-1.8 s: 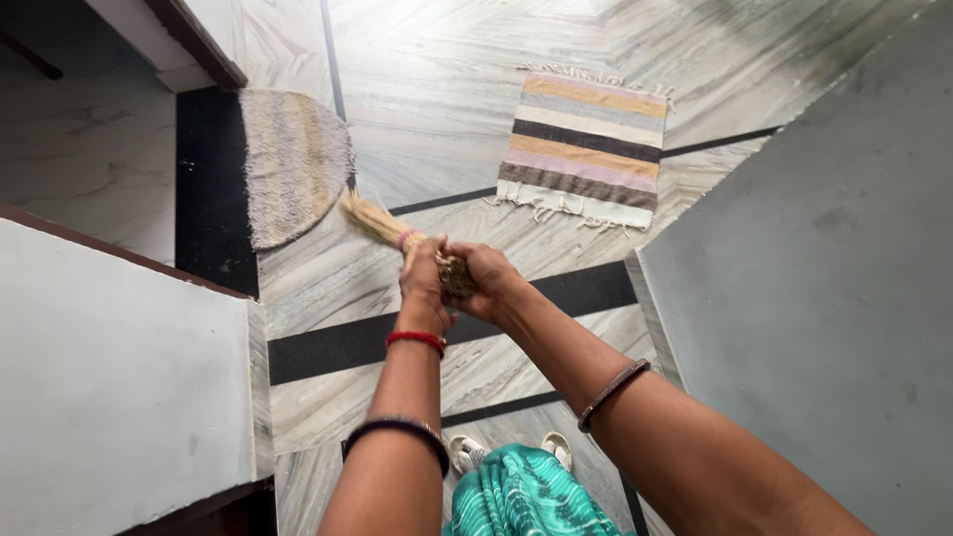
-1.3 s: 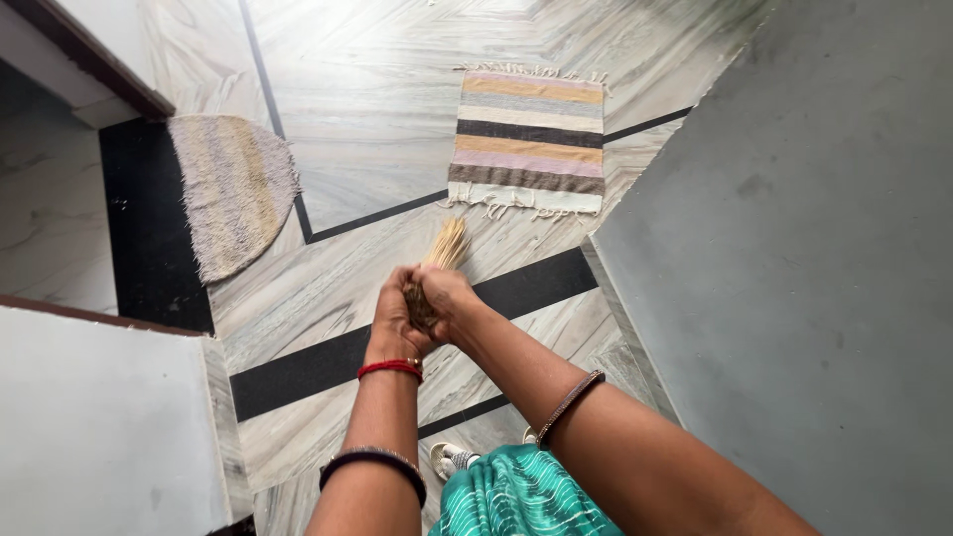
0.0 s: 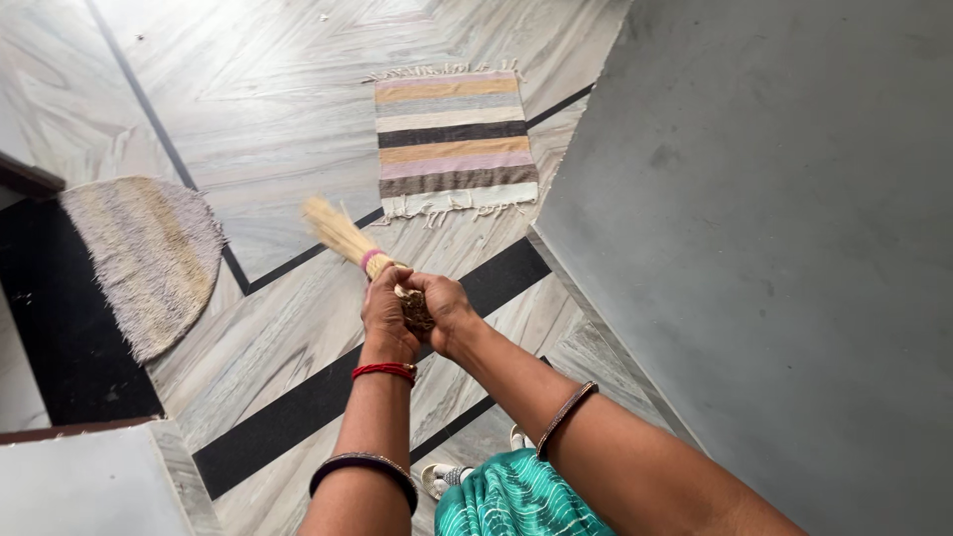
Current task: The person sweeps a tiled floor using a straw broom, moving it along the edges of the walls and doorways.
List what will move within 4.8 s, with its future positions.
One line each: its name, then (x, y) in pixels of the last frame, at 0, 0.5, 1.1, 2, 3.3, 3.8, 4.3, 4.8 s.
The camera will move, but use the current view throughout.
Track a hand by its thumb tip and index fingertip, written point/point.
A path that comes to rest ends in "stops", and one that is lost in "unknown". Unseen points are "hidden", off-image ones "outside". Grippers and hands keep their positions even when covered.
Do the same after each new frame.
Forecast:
straw broom with pink binding: (365, 253) (431, 253) (356, 223) (206, 339) (242, 332) (191, 285) (254, 315) (202, 270)
left hand: (401, 270)/(393, 265) (411, 270)/(430, 273) (381, 235)/(383, 237) (242, 307)/(256, 309) (261, 306)/(282, 291) (210, 277)/(232, 268) (279, 286)/(287, 277) (217, 280)/(226, 270)
right hand: (409, 277)/(398, 281) (411, 277)/(402, 281) (386, 244)/(372, 250) (263, 302)/(264, 324) (261, 315)/(266, 316) (227, 284)/(219, 288) (278, 294)/(277, 297) (219, 283)/(216, 284)

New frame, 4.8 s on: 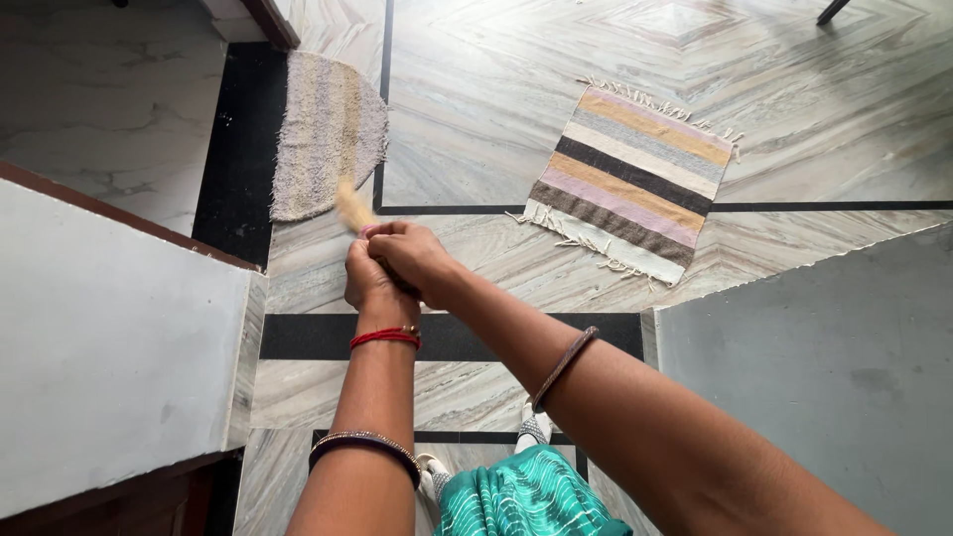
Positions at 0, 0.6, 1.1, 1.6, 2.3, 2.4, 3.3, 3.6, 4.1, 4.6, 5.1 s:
straw broom with pink binding: (362, 222) (401, 238) (324, 248) (403, 226) (353, 298) (363, 276) (294, 240) (344, 141) (356, 80) (319, 53) (315, 27)
left hand: (368, 237)/(379, 230) (400, 249)/(414, 248) (349, 234)/(366, 237) (396, 242)/(408, 238) (384, 259)/(393, 264) (396, 247)/(400, 255) (331, 202)/(343, 204) (342, 144)/(352, 147) (313, 68)/(331, 83) (316, 65)/(338, 88) (314, 59)/(329, 77)
right hand: (369, 245)/(365, 239) (400, 257)/(396, 253) (354, 241)/(347, 241) (391, 248)/(392, 247) (382, 262)/(375, 269) (388, 258)/(384, 263) (332, 198)/(325, 205) (336, 143)/(333, 145) (304, 49)/(304, 87) (318, 61)/(308, 75) (323, 25)/(331, 80)

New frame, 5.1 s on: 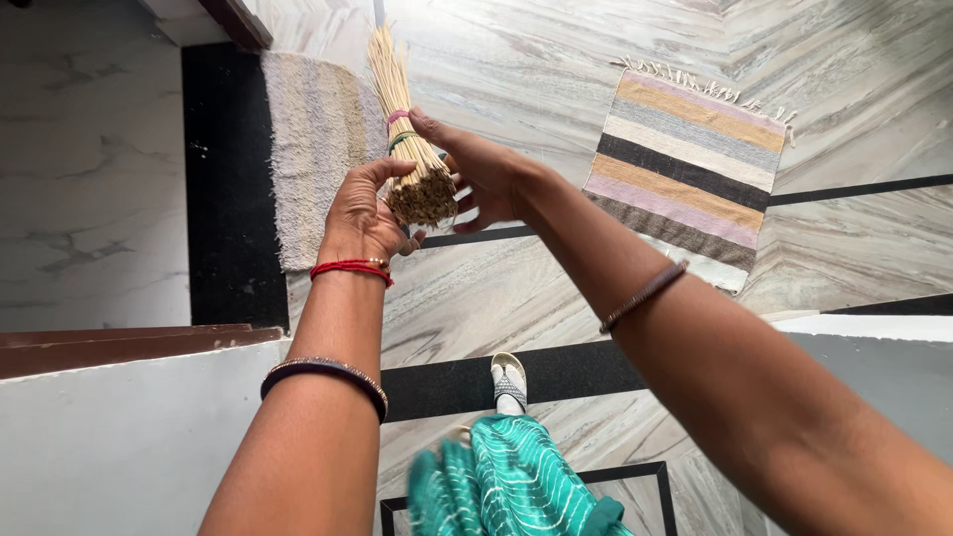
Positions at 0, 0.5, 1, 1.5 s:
straw broom with pink binding: (398, 113) (406, 136) (413, 158) (423, 175)
left hand: (405, 163)/(408, 166) (451, 221)/(426, 205) (394, 187)/(402, 188) (410, 187)/(414, 189)
right hand: (423, 121)/(419, 176) (408, 180)/(429, 185) (414, 195)/(431, 186) (418, 202)/(435, 197)

